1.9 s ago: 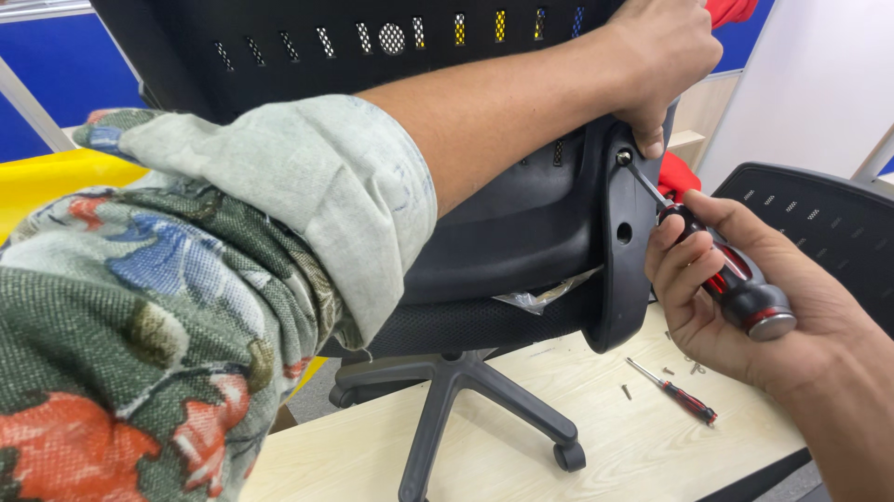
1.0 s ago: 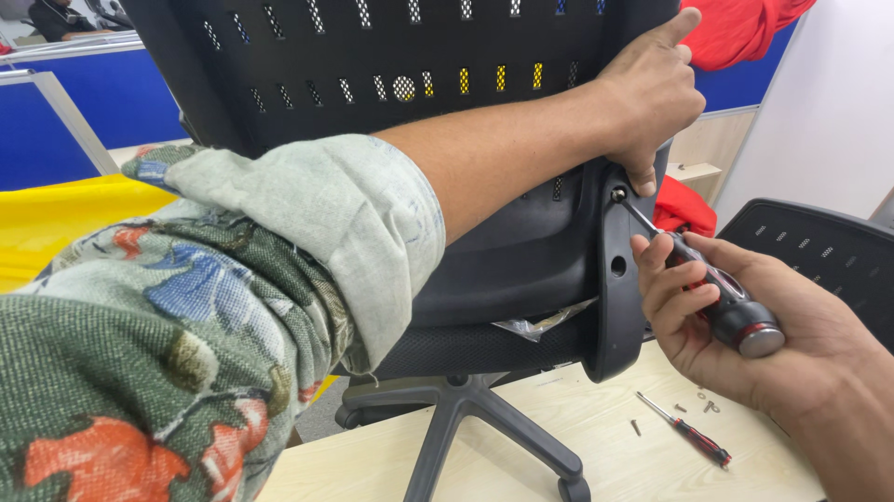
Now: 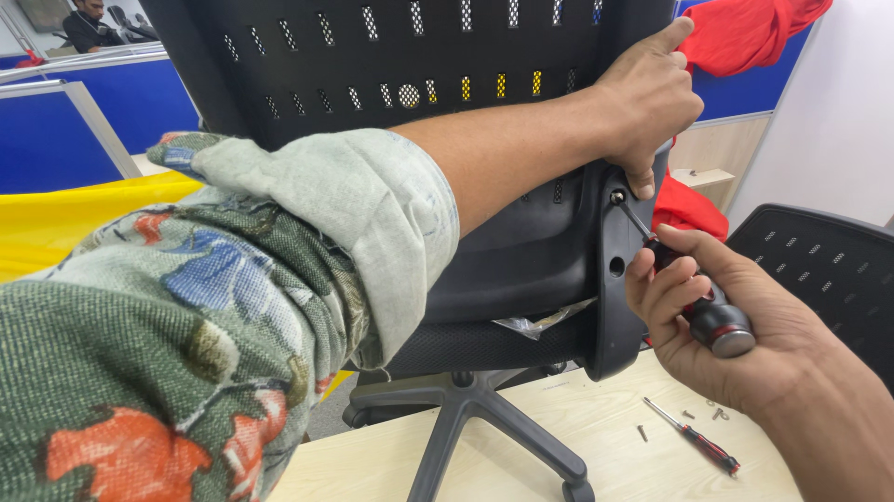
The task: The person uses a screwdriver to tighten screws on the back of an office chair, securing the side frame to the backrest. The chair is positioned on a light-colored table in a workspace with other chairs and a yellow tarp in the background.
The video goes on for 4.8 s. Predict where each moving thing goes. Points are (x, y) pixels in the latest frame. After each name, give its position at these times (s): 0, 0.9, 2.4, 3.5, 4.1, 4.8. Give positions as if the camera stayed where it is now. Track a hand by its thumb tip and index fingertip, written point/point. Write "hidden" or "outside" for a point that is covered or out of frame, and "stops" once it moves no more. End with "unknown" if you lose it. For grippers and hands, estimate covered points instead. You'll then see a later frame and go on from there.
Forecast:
large black and red screwdriver: (689, 286) (681, 295) (647, 329) (832, 464) (664, 263) (659, 222)
left hand: (636, 199)/(640, 129) (632, 204)/(638, 131) (630, 279)/(627, 261) (771, 212)/(738, 235) (571, 302)/(592, 314) (552, 285)/(579, 296)
right hand: (677, 223)/(653, 256) (674, 237)/(648, 263) (632, 262)/(606, 278) (745, 426)/(766, 452) (644, 225)/(622, 234) (632, 234)/(608, 223)

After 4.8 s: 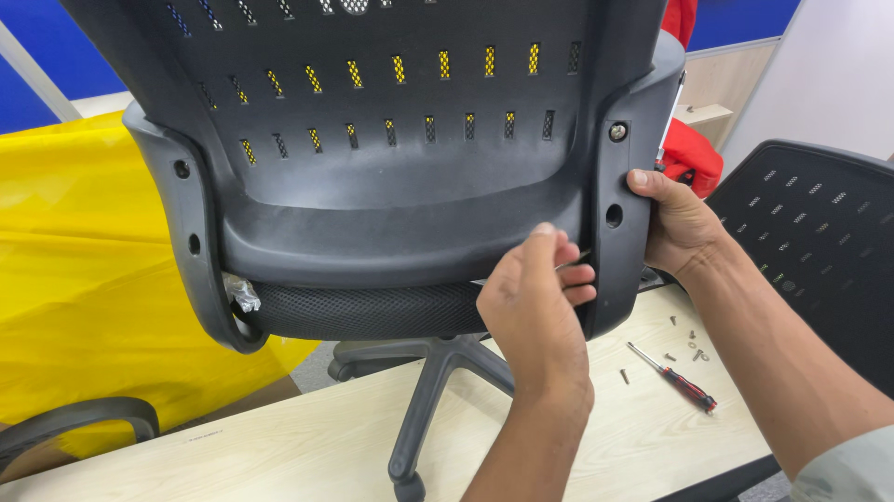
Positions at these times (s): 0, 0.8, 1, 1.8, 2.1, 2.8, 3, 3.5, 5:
large black and red screwdriver: (661, 167) (666, 163) (659, 164) (666, 166) (661, 176) (752, 316) (783, 293) (697, 274) (708, 237)
left hand: (540, 232)/(568, 244) (518, 220)/(546, 206) (511, 212)/(546, 198) (491, 201)/(538, 188) (543, 217)/(552, 209) (548, 213)/(555, 206) (547, 213)/(557, 205) (547, 213)/(559, 204) (545, 220)/(549, 214)
right hand: (631, 180)/(606, 168) (631, 177)/(603, 167) (635, 178)/(603, 166) (639, 177)/(608, 167) (639, 180)/(613, 175) (719, 307)/(723, 297) (748, 317)/(773, 269) (701, 239)/(666, 267) (703, 186)/(660, 177)

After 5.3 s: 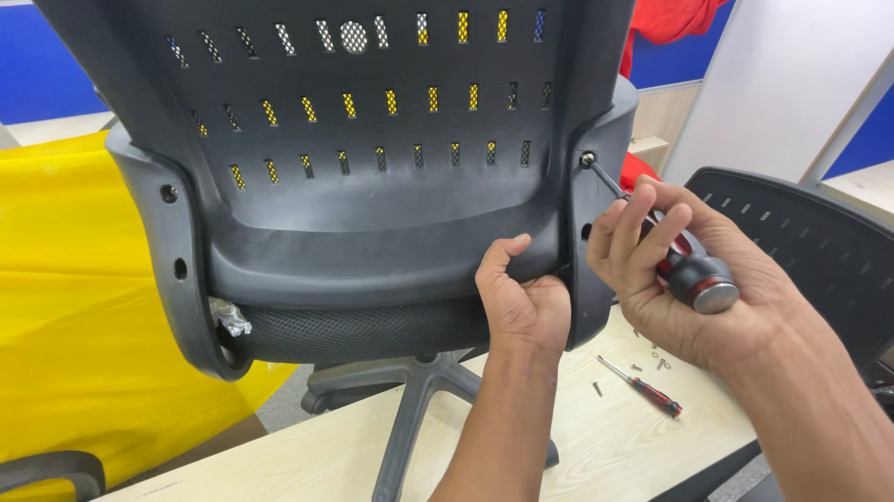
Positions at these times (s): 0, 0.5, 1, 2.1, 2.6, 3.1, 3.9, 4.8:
large black and red screwdriver: (668, 248) (665, 254) (686, 244) (684, 243) (678, 243) (681, 250) (683, 246) (694, 240)
right hand: (668, 188)/(634, 207) (661, 194)/(633, 190) (673, 177)/(640, 202) (661, 193)/(616, 198) (664, 188)/(633, 205) (675, 184)/(641, 204) (667, 183)/(628, 213) (670, 186)/(644, 208)

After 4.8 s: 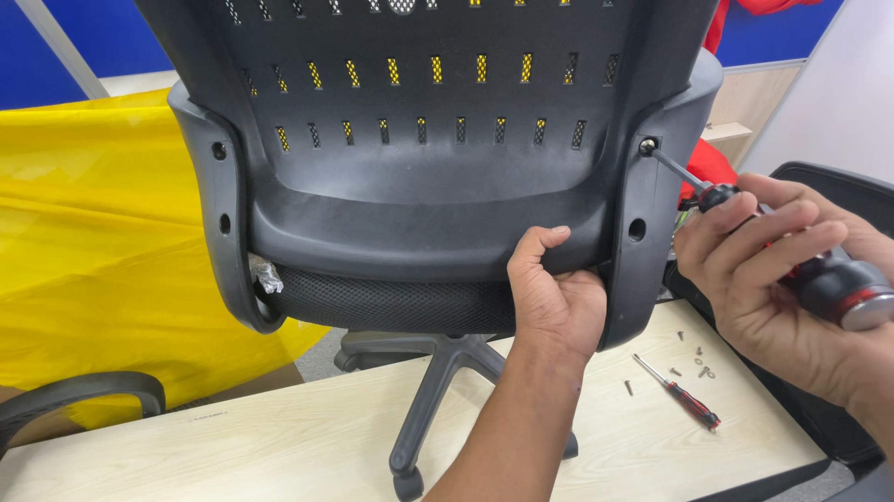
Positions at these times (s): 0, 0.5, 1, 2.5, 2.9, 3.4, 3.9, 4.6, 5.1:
large black and red screwdriver: (775, 245) (759, 240) (762, 236) (733, 254) (746, 248) (741, 248) (733, 234) stops
silver screw: (647, 145) (647, 144) (651, 141) (664, 135) (672, 130) (681, 118) (680, 109) (672, 114) (666, 117)
left hand: (563, 228)/(565, 222) (562, 226)/(564, 217) (565, 226)/(566, 218) (567, 222)/(569, 212) (569, 220)/(569, 206) stops
right hand: (755, 180)/(719, 203) (752, 161)/(701, 183) (741, 187)/(691, 192) (749, 190)/(696, 215) (749, 189)/(691, 221) (755, 180)/(699, 218) (738, 165)/(664, 194) (743, 173)/(677, 211) (739, 179)/(674, 216)

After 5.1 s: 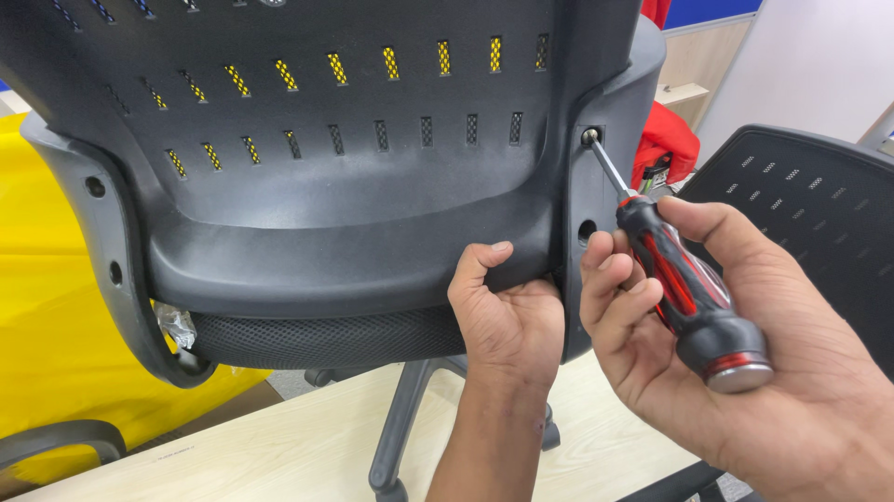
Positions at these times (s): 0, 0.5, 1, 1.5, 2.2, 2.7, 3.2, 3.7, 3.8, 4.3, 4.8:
right hand: (672, 204)/(609, 244) (672, 201)/(627, 250) (669, 212)/(623, 253) (673, 190)/(619, 230) (653, 186)/(592, 219) (660, 222)/(614, 242) (655, 203)/(622, 235) (666, 207)/(621, 241) (661, 207)/(630, 242) (659, 210)/(599, 227) (668, 211)/(630, 238)

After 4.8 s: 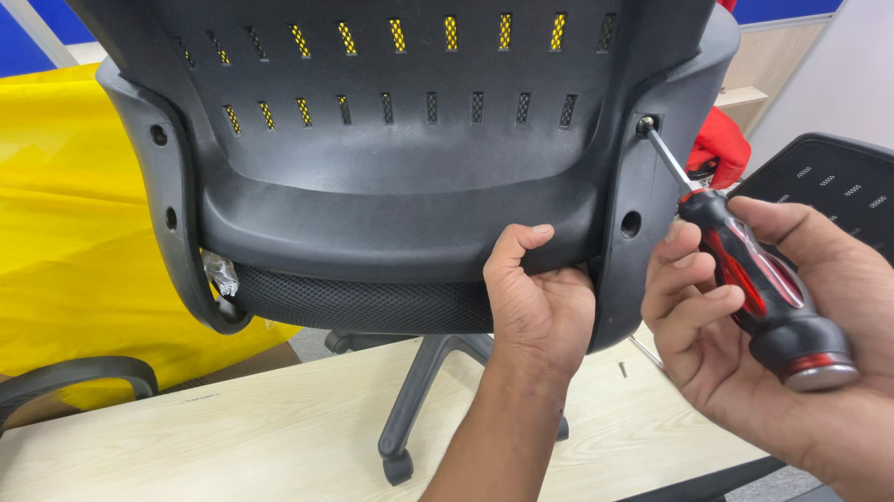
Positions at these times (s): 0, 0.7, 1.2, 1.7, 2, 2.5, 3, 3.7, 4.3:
right hand: (740, 210)/(693, 234) (736, 205)/(697, 237) (744, 195)/(689, 232) (741, 210)/(672, 214) (749, 195)/(720, 223) (750, 202)/(678, 216) (746, 212)/(686, 228) (755, 216)/(703, 225) (739, 202)/(684, 204)

